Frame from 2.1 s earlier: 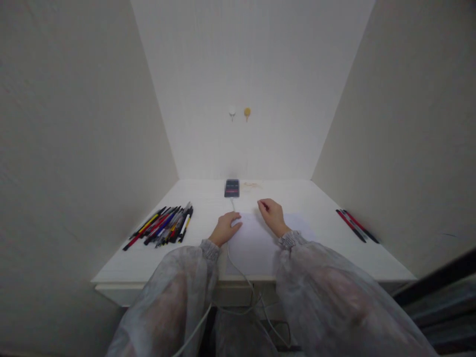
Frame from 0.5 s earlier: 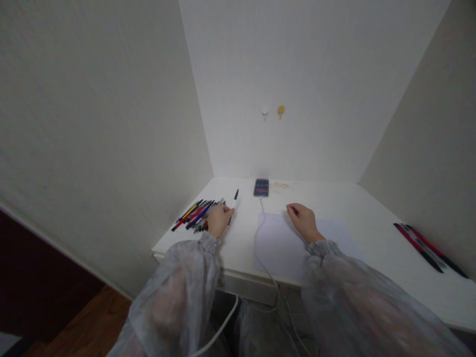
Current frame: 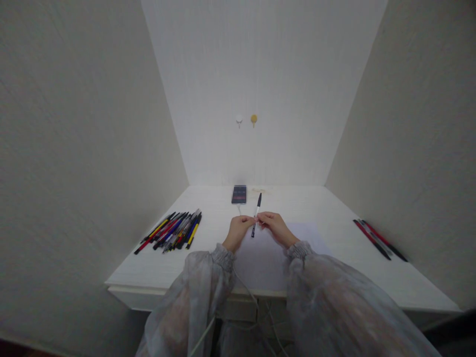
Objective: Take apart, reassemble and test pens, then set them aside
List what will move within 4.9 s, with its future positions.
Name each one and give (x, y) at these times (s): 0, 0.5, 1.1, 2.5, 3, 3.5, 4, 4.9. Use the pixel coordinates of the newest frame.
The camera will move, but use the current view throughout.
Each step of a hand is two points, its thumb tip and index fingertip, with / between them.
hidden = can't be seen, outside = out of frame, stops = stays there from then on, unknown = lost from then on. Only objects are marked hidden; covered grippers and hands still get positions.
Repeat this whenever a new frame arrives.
white pen barrel with black clicker: (255, 220) (263, 227) (260, 223) (254, 214) (254, 215) (256, 219) stops
black pen grip tip: (260, 200) (256, 203) (243, 214) stops
left hand: (257, 218)/(257, 223) (243, 211)/(247, 212) (236, 210)/(238, 208) (235, 208)/(235, 216) stops
right hand: (259, 215)/(256, 219) (262, 217)/(259, 223) (261, 218)/(257, 225) (263, 214)/(263, 215) stops

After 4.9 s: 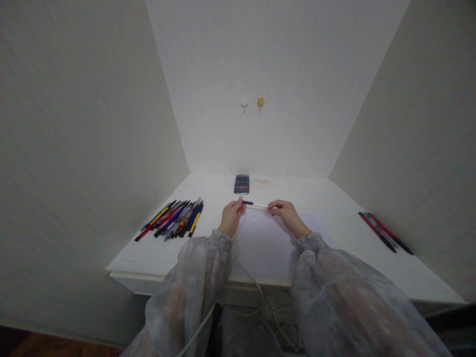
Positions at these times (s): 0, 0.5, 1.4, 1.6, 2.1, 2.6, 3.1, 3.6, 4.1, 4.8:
white pen barrel with black clicker: (263, 206) (260, 209) (261, 209) (264, 209) (269, 210) (279, 201) (310, 226) (319, 235) stops
black pen grip tip: (248, 202) (244, 204) (246, 204) (243, 203) (235, 202) (240, 205) (250, 213) (253, 215) (255, 214) (251, 211)
thin ink refill: hidden hidden hidden (252, 205) (247, 203) (251, 210) (262, 221) (264, 224) stops
left hand: (242, 198)/(241, 203) (240, 198)/(238, 203) (240, 198)/(237, 204) (238, 198)/(236, 203) (230, 198)/(229, 203) (235, 201)/(234, 206) (247, 205)/(244, 210) (250, 206)/(247, 211) (253, 206)/(249, 212) (248, 202)/(245, 209)
right hand: (267, 209)/(269, 207) (265, 208)/(267, 212) (266, 207)/(266, 212) (268, 206)/(268, 212) (272, 210)/(271, 208) (282, 203)/(282, 203) (312, 229)/(313, 228) (320, 217)/(319, 222) (265, 219)/(266, 228) (273, 233)/(274, 236)

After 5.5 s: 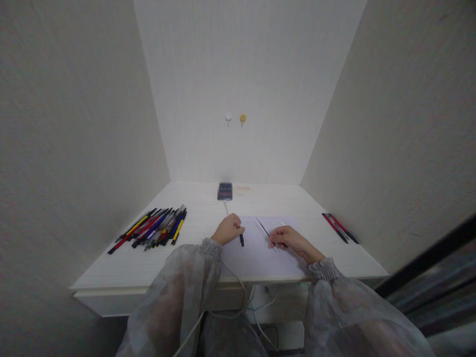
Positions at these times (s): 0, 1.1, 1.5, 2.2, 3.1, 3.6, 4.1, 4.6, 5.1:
white pen barrel with black clicker: (293, 233) (293, 233) (293, 233) (293, 233) (296, 235) (299, 237) (306, 243) stops
thin ink refill: (266, 232) (272, 240) (272, 232) (271, 238) (272, 237) (272, 237) (272, 237) (272, 237) (272, 230)
small metal pen spring: hidden (257, 216) (260, 241) (260, 239) (260, 239) (260, 239) (260, 239) (260, 239) (257, 229)
left hand: (243, 230)/(239, 232) (260, 212)/(257, 220) (261, 237)/(259, 238) (244, 234)/(236, 236) (244, 233)/(238, 233) (243, 236)/(237, 236) (236, 227)/(232, 231) (254, 233)/(251, 235) (265, 241)/(261, 238)
right hand: (271, 239)/(272, 243) (278, 252)/(280, 255) (277, 239)/(277, 241) (271, 233)/(272, 236) (288, 226)/(289, 226) (295, 237)/(298, 238) (289, 237)/(289, 242) (274, 233)/(277, 238) (277, 235)/(275, 233)

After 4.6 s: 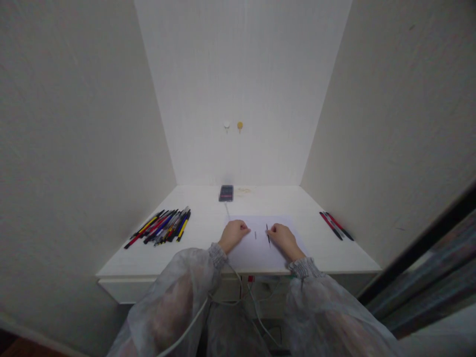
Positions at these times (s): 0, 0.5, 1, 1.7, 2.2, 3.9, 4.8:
thin ink refill: (268, 234) (267, 228) (257, 236) (248, 247) (248, 248) (247, 242) (257, 236)
small metal pen spring: (256, 235) (252, 226) (247, 216) (239, 228) (238, 228) hidden hidden
left hand: (250, 230)/(247, 232) (261, 237)/(256, 234) (246, 217)/(248, 216) (239, 222)/(239, 223) (236, 223)/(237, 223) (244, 228)/(246, 224) unknown
right hand: (269, 230)/(272, 234) (272, 231)/(270, 230) (258, 236)/(258, 238) (250, 249)/(249, 249) (250, 251)/(249, 250) (246, 239)/(246, 241) (257, 238)/(257, 240)

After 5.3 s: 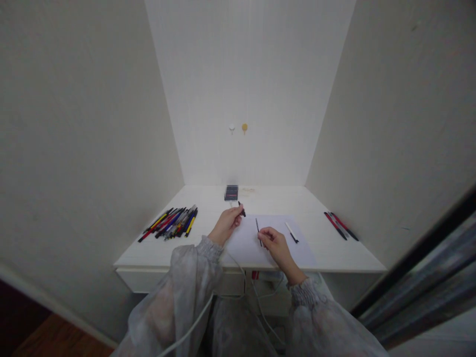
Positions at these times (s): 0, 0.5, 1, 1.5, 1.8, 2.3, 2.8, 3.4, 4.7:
white pen barrel with black clicker: (292, 233) (292, 233) (292, 233) (292, 233) (292, 233) (292, 233) (292, 233) (292, 233) (266, 225)
thin ink refill: (259, 233) (253, 230) (254, 232) (255, 231) (255, 223) (252, 221) (252, 221) (251, 221) (248, 215)
left hand: (244, 206)/(243, 214) (246, 207)/(245, 214) (247, 207)/(246, 214) (249, 214)/(250, 218) (249, 215)/(247, 219) (241, 212)/(240, 215) (243, 212)/(243, 216) (242, 212)/(241, 215) (237, 209)/(237, 211)
right hand: (259, 234)/(259, 236) (254, 233)/(255, 236) (255, 234)/(255, 236) (253, 227)/(253, 229) (252, 224)/(255, 226) (256, 224)/(255, 226) (256, 221)/(254, 229) (255, 222)/(254, 230) (268, 228)/(267, 230)

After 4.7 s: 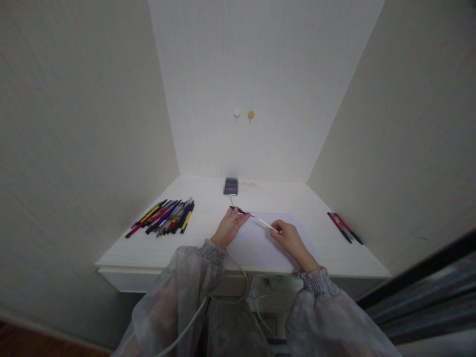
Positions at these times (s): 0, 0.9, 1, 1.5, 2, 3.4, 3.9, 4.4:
white pen barrel with black clicker: (271, 227) (262, 222) (262, 222) (261, 221) stops
right hand: (273, 231)/(271, 232) (265, 225)/(262, 223) (265, 225)/(261, 223) (264, 226)/(260, 222) (262, 225)/(259, 225) (261, 226)/(264, 217) (262, 224)/(262, 223) (263, 223)/(261, 230)

